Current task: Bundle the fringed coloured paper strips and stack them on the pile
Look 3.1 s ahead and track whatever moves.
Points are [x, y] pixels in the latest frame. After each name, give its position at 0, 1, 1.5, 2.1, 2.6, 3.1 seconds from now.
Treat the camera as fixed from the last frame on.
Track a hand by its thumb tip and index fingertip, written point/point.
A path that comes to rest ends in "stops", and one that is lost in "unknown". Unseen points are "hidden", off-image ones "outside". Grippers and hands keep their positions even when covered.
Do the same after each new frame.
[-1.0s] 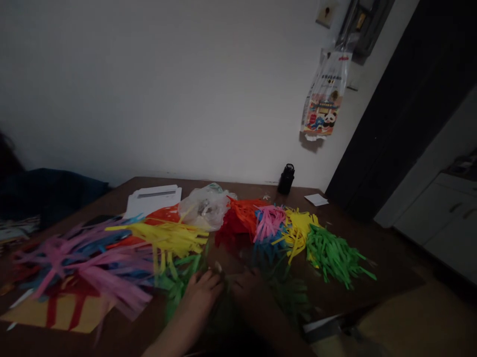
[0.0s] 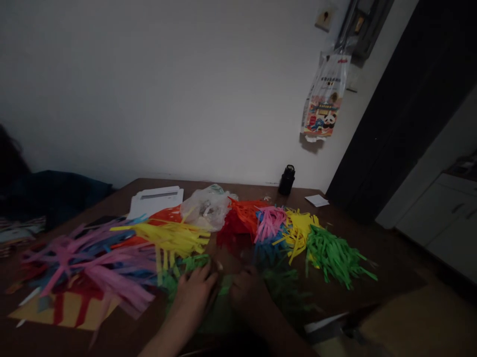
green fringed paper sheet: [224, 301] [229, 298] [229, 299] [227, 297] [246, 271] [272, 257]
left hand: [213, 286]/[219, 283] [212, 296]/[213, 303] [208, 289]/[214, 293] [217, 287]/[224, 285] [221, 302]/[239, 289] [212, 294]/[224, 281]
right hand: [230, 288]/[233, 296] [239, 288]/[239, 295] [243, 286]/[243, 287] [231, 289]/[233, 293] [262, 252]/[257, 258] [316, 226]/[312, 227]

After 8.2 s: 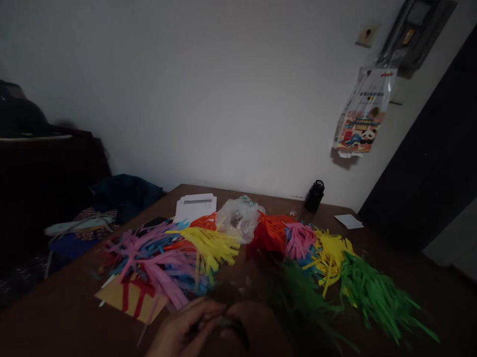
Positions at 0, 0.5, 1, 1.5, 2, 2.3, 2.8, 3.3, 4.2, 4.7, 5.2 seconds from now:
green fringed paper sheet: [304, 296] [304, 296] [295, 283] [297, 278] [278, 293] [270, 294] [263, 296] [256, 304] [255, 311] [264, 314] [274, 306]
green fringed paper sheet: [227, 325] [213, 299] [204, 267] [196, 240] stops
right hand: [220, 339]/[221, 316] [242, 311]/[245, 292] [311, 298]/[307, 288] [306, 296]/[304, 279] [276, 305]/[275, 292] [263, 307]/[265, 296] [253, 309]/[272, 279] [270, 320]/[251, 307] [268, 327]/[258, 319] [282, 341]/[271, 328] [288, 340]/[274, 333]

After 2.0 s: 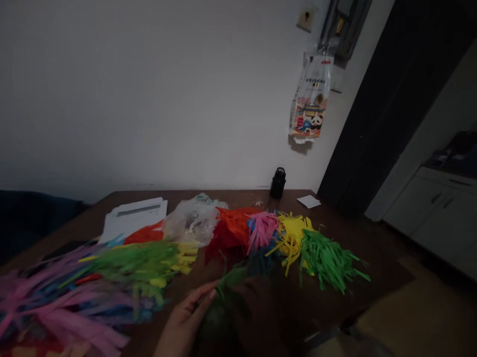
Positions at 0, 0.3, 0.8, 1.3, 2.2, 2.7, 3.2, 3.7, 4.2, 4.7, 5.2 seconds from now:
green fringed paper sheet: [231, 296] [221, 300] [215, 304] [207, 315] [207, 323] [222, 321] [232, 308] [231, 324] [224, 317] [227, 322] [222, 315]
left hand: [216, 290]/[225, 285] [208, 299]/[219, 292] [194, 317]/[205, 300] [190, 353]/[203, 308] outside/[157, 321] [170, 348]/[191, 333] unknown
right hand: [234, 306]/[231, 294] [218, 315]/[218, 302] [206, 322]/[227, 281] [224, 326]/[202, 321] [226, 332]/[215, 328] [242, 340]/[230, 332] [248, 338]/[233, 336] [251, 349]/[236, 341] [237, 345]/[225, 345] [246, 305]/[245, 321] [228, 325]/[226, 339]

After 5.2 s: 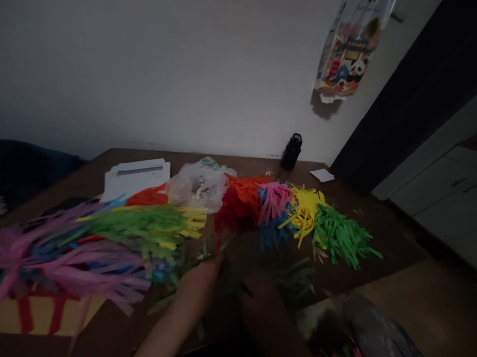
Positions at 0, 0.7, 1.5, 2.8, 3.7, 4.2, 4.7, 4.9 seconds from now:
green fringed paper sheet: [233, 280] [232, 284] [229, 285] [234, 305] [227, 306] [231, 304] [224, 303] [223, 304]
left hand: [218, 268]/[223, 262] [212, 299]/[227, 297] [209, 278]/[215, 273] [215, 313]/[220, 317] [180, 296]/[183, 296] [206, 307]/[220, 294] [133, 294]/[144, 272] [178, 312]/[177, 303]
right hand: [240, 289]/[238, 300] [244, 296]/[244, 305] [238, 289]/[240, 295] [250, 303]/[244, 306] [259, 301]/[254, 306] [259, 298]/[254, 307] stops

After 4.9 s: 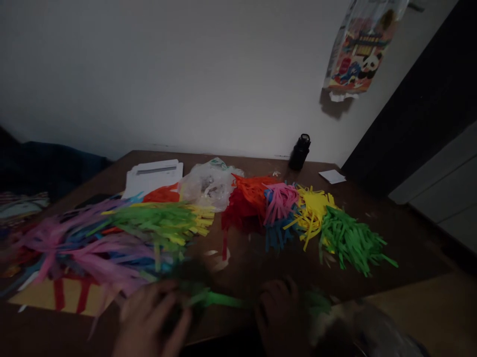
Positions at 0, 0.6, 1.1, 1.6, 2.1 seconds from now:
green fringed paper sheet: [227, 300] [228, 299] [229, 298] [244, 300] [237, 303]
left hand: [184, 304]/[183, 296] [194, 290]/[195, 294] [183, 278]/[186, 273] [230, 302]/[238, 306] [211, 308]/[216, 312]

